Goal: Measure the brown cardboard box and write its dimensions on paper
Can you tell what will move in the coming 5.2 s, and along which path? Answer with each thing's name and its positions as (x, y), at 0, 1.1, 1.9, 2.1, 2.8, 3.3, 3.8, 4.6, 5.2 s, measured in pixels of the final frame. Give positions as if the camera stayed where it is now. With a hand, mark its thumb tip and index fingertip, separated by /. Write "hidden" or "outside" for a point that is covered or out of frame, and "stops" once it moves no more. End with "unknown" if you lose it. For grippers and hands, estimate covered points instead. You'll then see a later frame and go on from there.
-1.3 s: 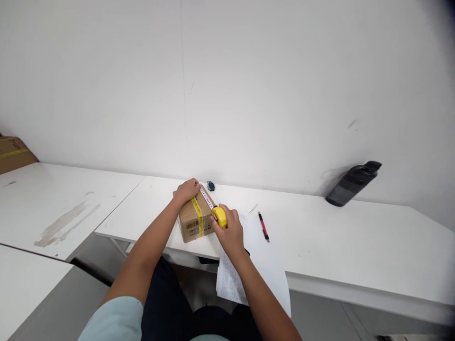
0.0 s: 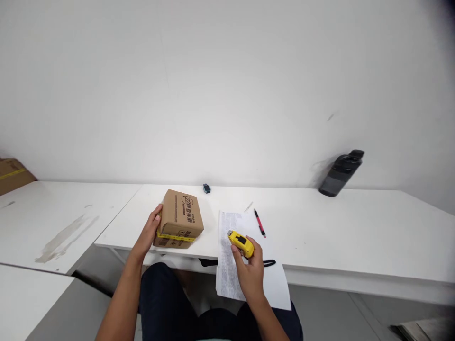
yellow tape measure: (241, 243) (219, 264) (283, 225) (245, 219) (222, 222) (199, 250) (230, 258) (230, 222) (228, 221)
red and black pen: (259, 223) (259, 223) (259, 223) (259, 223) (259, 223) (259, 223) (259, 223) (244, 210) (249, 213)
left hand: (160, 215)/(163, 205) (201, 258)/(200, 270) (141, 221)/(138, 232) (164, 224)/(158, 236) (172, 226)/(168, 235) (180, 245)/(177, 257) (225, 249)/(228, 246) (233, 226)/(228, 215) (232, 226)/(227, 216)
right hand: (235, 246)/(245, 237) (223, 269)/(222, 246) (286, 229)/(293, 217) (251, 223)/(254, 212) (224, 228)/(223, 215) (208, 259)/(207, 234) (232, 282)/(240, 252) (240, 206)/(239, 208) (236, 210)/(240, 218)

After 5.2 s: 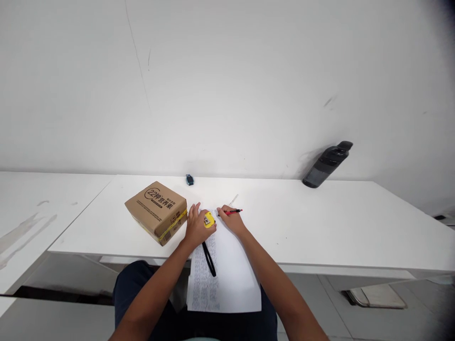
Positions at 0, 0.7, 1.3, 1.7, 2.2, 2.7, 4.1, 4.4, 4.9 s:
red and black pen: (232, 211) (227, 208) (224, 204) (225, 213) (231, 212) (232, 211) (233, 212) (233, 212) (220, 220)
right hand: (218, 208)/(222, 216) (231, 205)/(228, 196) (224, 209)/(221, 199) (218, 210)/(216, 208) (220, 212)/(219, 217) (221, 211)/(220, 217) (221, 211)/(223, 218) (222, 211)/(224, 218) (226, 210)/(222, 201)

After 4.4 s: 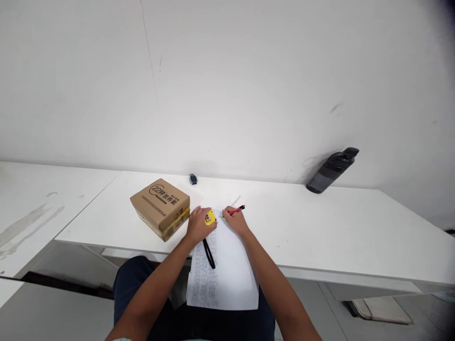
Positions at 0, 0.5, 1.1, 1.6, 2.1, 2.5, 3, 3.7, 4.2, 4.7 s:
small brown cardboard box with yellow tape: (161, 208) (161, 208) (161, 208) (165, 216) (157, 220) stops
yellow tape measure: (210, 218) (209, 217) (199, 244) (208, 260) (165, 269) (209, 216) (193, 217) (175, 269) (169, 225) (174, 228)
red and black pen: (235, 211) (223, 218) (204, 217) stops
left hand: (214, 222)/(211, 209) (213, 220)/(209, 206) (194, 227)/(194, 221) (158, 231)/(158, 212) (152, 249)/(153, 272) (99, 224)/(95, 241) (145, 227)/(134, 238) (160, 186)/(154, 193) (171, 185)/(166, 191) (170, 183)/(165, 190)
right hand: (224, 211)/(225, 217) (228, 210)/(224, 201) (200, 228)/(200, 223) (211, 274)/(217, 244) (152, 295)/(161, 258) (209, 223)/(215, 206) (192, 225)/(196, 205) (165, 277)/(173, 260) (162, 232)/(168, 211) (163, 234)/(173, 215)

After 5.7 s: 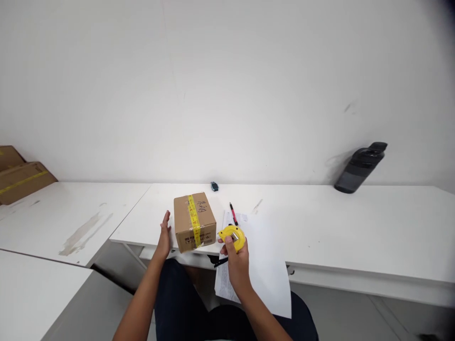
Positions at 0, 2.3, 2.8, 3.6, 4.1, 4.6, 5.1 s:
small brown cardboard box with yellow tape: (194, 221) (198, 217) (198, 217) (198, 217) (198, 217) (207, 211) (206, 206)
yellow tape measure: (232, 238) (225, 269) (235, 276) (210, 243) (212, 243) (227, 240) (227, 217)
left hand: (163, 223)/(170, 211) (170, 180)/(168, 184) (192, 188)/(186, 191) (198, 194)/(195, 204) (198, 193)/(194, 202) (197, 187)/(194, 197) (196, 183)/(195, 193)

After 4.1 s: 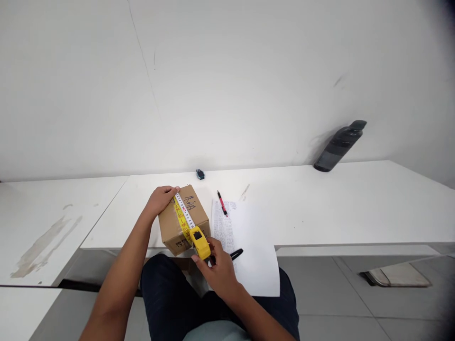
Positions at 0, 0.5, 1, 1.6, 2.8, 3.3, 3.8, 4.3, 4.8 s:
small brown cardboard box with yellow tape: (183, 219) (192, 210) (190, 203) stops
yellow tape measure: (200, 243) (216, 236) (215, 210) (214, 217) (212, 221) stops
red and black pen: (222, 203) (222, 203) (222, 203) (222, 206) (247, 203) stops
left hand: (180, 189)/(177, 199) (179, 181)/(176, 193) (177, 176)/(176, 188) (185, 177)/(182, 186) stops

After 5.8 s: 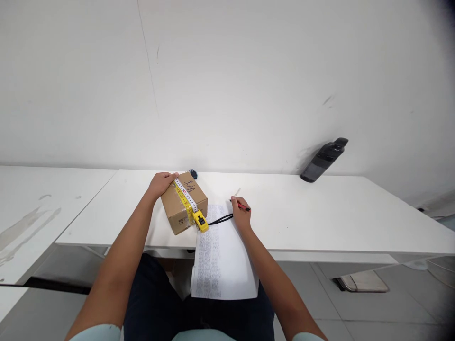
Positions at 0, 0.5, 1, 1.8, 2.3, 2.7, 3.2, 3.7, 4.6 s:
yellow tape measure: (201, 222) (200, 222) (201, 222) (214, 223) (216, 225) (211, 226) (200, 212) (199, 211) (168, 254)
red and black pen: (242, 207) (229, 204) (218, 202) (218, 202) (218, 202) (218, 202) (218, 202) (218, 202) hidden
white sheet of paper with writing: (225, 253) (225, 253) (217, 263) (214, 267) stops
left hand: (179, 174)/(176, 182) (180, 176)/(175, 183) (179, 177)/(174, 184) (178, 176)/(174, 185) (178, 177)/(174, 185) (179, 177)/(175, 185) (177, 177)/(174, 184) (169, 172)/(168, 175) (167, 223)/(165, 228)
right hand: (234, 198)/(231, 202) (235, 202)/(232, 198) (196, 238)/(206, 213) (213, 233)/(219, 226) (215, 235)/(221, 230) (208, 236)/(215, 230) (195, 222)/(201, 216) (200, 222)/(203, 212) (217, 195)/(213, 192)

